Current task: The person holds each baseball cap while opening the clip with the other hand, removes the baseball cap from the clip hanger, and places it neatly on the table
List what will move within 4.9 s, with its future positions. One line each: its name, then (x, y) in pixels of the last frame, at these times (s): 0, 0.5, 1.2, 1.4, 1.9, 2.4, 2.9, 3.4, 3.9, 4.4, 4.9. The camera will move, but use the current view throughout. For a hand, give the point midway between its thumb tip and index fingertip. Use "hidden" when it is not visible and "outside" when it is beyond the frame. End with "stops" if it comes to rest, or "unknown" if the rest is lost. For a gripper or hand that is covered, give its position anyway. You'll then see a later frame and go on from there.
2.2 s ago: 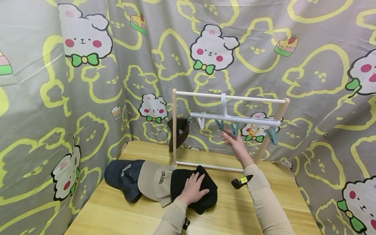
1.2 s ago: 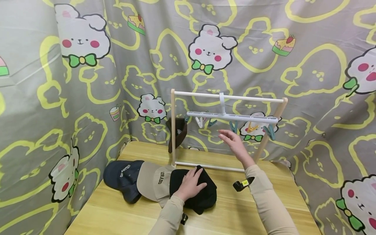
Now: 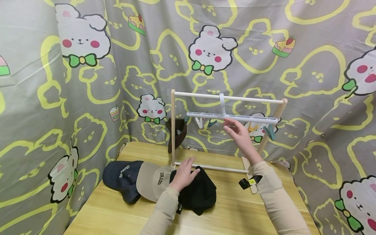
brown baseball cap: (177, 133) (177, 133) (177, 133) (177, 133) (177, 133) (179, 133) (180, 132) (181, 131) (182, 130) (184, 129) (186, 128)
pale blue clip hanger: (226, 117) (226, 117) (226, 117) (226, 117) (226, 117) (228, 118) (231, 118) (234, 119) (239, 120) (243, 121) (247, 123)
left hand: (197, 165) (194, 159) (191, 153) (191, 153) (190, 151) (188, 149) (187, 148) (184, 146) stops
right hand: (226, 124) (230, 117) (235, 117) (237, 118) (243, 117) (247, 117) (251, 118) (254, 119) (258, 120) (264, 122) (269, 125)

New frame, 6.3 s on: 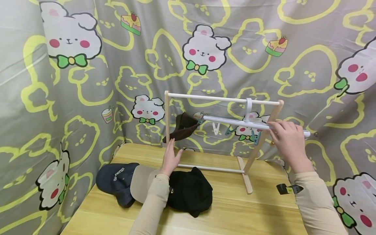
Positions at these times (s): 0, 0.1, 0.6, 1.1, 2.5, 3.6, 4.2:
brown baseball cap: (184, 127) (185, 127) (187, 126) (192, 126) (197, 141) (208, 145) (209, 144)
pale blue clip hanger: (249, 124) (250, 124) (253, 125) (260, 127) stops
left hand: (178, 144) (177, 144) (176, 144) (176, 143) (184, 147) (197, 144) (208, 144)
right hand: (270, 127) (271, 128) (275, 129) (284, 131) (281, 131) stops

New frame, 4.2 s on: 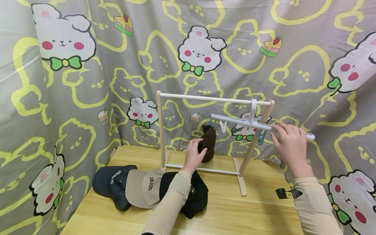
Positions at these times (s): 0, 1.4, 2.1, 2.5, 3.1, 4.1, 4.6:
brown baseball cap: (206, 145) (205, 140) (205, 139) (204, 139) (201, 141) (198, 142) (198, 142)
left hand: (205, 144) (203, 136) (201, 136) (201, 137) (199, 137) (196, 138) (194, 138)
right hand: (276, 130) (273, 131) (273, 131) (274, 130) (271, 130) (247, 132) (232, 132)

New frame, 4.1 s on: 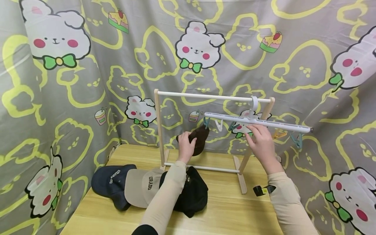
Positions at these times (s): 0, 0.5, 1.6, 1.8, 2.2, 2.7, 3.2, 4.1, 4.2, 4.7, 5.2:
brown baseball cap: (197, 140) (197, 141) (199, 143) (200, 144) (200, 144) (201, 145) (202, 146) (202, 148) (202, 148) (199, 149) (197, 149)
left hand: (195, 137) (193, 137) (194, 139) (195, 139) (194, 140) (194, 140) (196, 141) (194, 143) (194, 143) (191, 143) (190, 143)
right hand: (247, 130) (231, 131) (213, 127) (213, 125) (212, 123) (209, 121) (207, 121) (205, 122) (205, 122) stops

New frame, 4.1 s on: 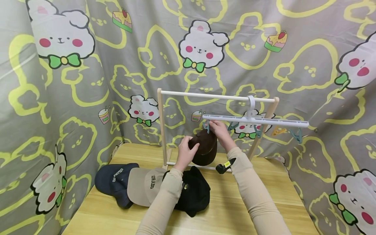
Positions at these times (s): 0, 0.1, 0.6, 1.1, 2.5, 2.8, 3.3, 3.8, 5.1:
brown baseball cap: (204, 148) (204, 148) (201, 148) (200, 148) (196, 147) (196, 147) (193, 147) (191, 147) (189, 149)
left hand: (197, 143) (197, 143) (194, 143) (193, 143) (190, 141) (189, 141) (188, 142) (186, 143) (183, 146)

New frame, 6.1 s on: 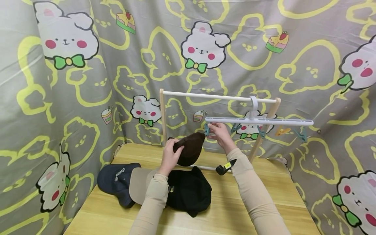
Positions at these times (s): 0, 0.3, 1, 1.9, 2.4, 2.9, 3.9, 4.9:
pale blue clip hanger: (254, 121) (254, 121) (263, 122) (269, 124) (269, 124) (269, 124) (265, 124) (264, 122)
right hand: (209, 125) (210, 124) (218, 123) (224, 125) (226, 126) (226, 127) (240, 122) (255, 112)

